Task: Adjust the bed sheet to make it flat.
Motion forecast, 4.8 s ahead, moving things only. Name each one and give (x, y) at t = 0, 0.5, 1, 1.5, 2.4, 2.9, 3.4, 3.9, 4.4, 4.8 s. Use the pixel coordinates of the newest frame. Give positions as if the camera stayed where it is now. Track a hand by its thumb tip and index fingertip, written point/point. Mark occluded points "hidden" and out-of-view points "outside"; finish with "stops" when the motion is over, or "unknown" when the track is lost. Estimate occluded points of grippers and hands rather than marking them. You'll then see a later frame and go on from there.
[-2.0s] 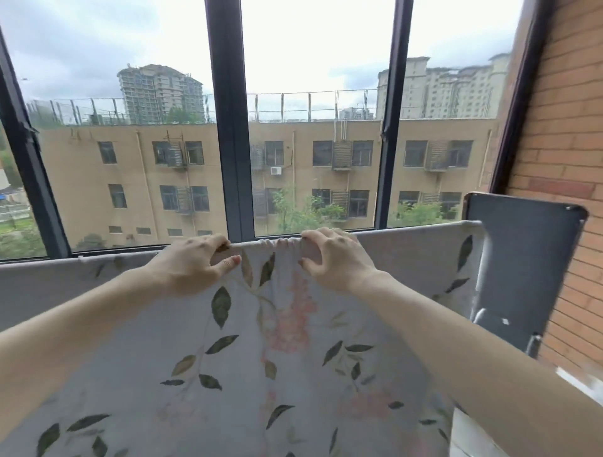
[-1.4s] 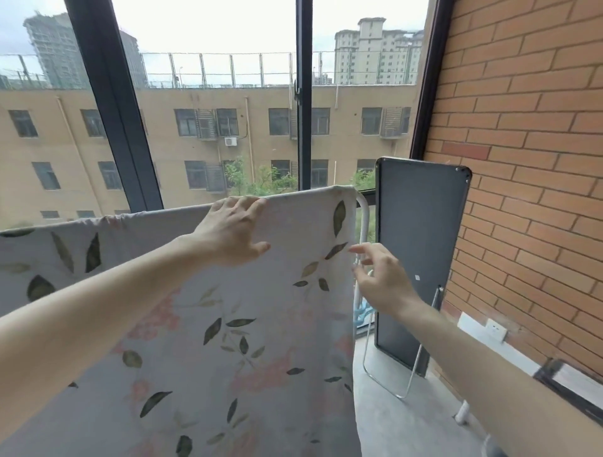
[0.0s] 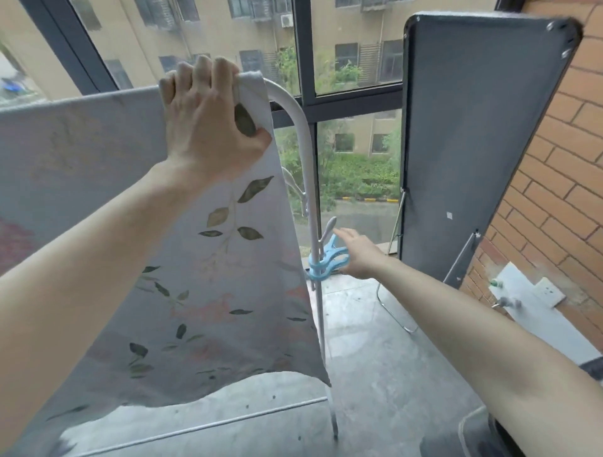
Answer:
floral bed sheet: (151, 264) (164, 256) (181, 270) (182, 236) (182, 236) (182, 236) (182, 236) outside outside outside
large light blue clip: (328, 261) (337, 261) (391, 295) (384, 357) outside outside hidden outside outside outside
left hand: (258, 124)/(229, 88) (260, 125)/(235, 81) (251, 129)/(229, 81) (281, 231)/(270, 165) outside outside outside outside outside outside
right hand: (341, 271)/(335, 228) (341, 264)/(351, 249) (396, 302)/(415, 301) (385, 364)/(403, 362) outside outside outside outside outside outside

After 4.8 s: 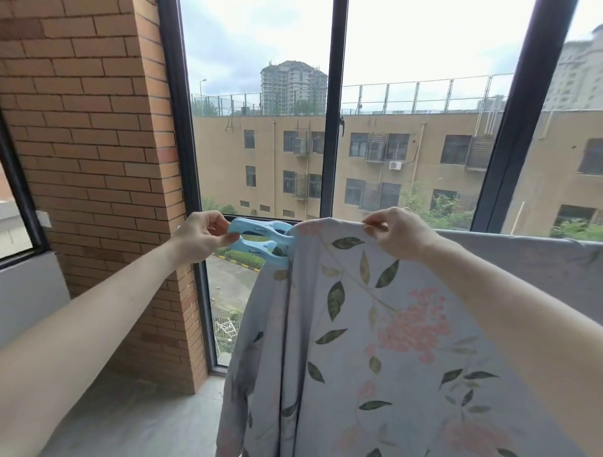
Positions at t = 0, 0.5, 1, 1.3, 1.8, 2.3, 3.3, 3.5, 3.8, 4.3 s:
floral bed sheet: (429, 349) (434, 355) (425, 348) (454, 347) stops
left hand: (242, 239)/(230, 237) (255, 240)/(247, 235) (249, 256)/(237, 220) (282, 291)/(285, 264) (520, 430)/(529, 401) outside outside outside unknown
right hand: (366, 225)/(362, 224) (371, 225)/(364, 225) (368, 233)/(365, 222) (384, 304)/(378, 271) outside unknown

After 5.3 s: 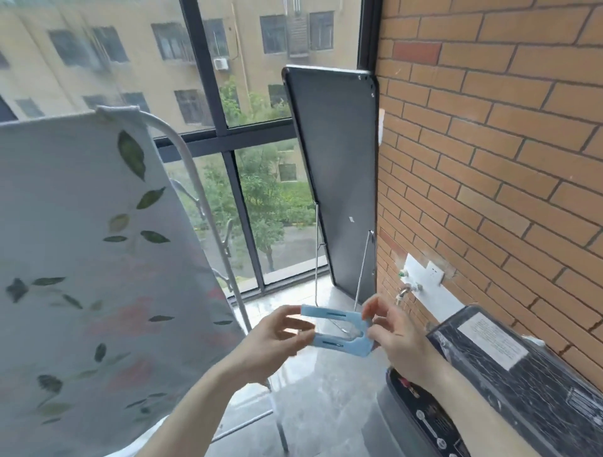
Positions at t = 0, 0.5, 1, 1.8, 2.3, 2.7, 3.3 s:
floral bed sheet: (89, 283) (89, 283) (89, 283) outside outside outside outside
large light blue clip: (339, 331) (214, 275) (145, 284) (194, 129) (198, 114) (188, 110) (189, 120)
left hand: (315, 333)/(310, 314) (165, 289)/(160, 264) (107, 287)/(93, 277) (81, 102)/(92, 95) (141, 99)/(146, 105) (151, 105)/(151, 107) (132, 92)/(138, 103)
right hand: (373, 333)/(367, 325) (198, 269)/(206, 233) (108, 257)/(163, 221) (181, 118)/(207, 110) (186, 101)/(213, 97) (171, 93)/(195, 87) (172, 111)/(185, 83)

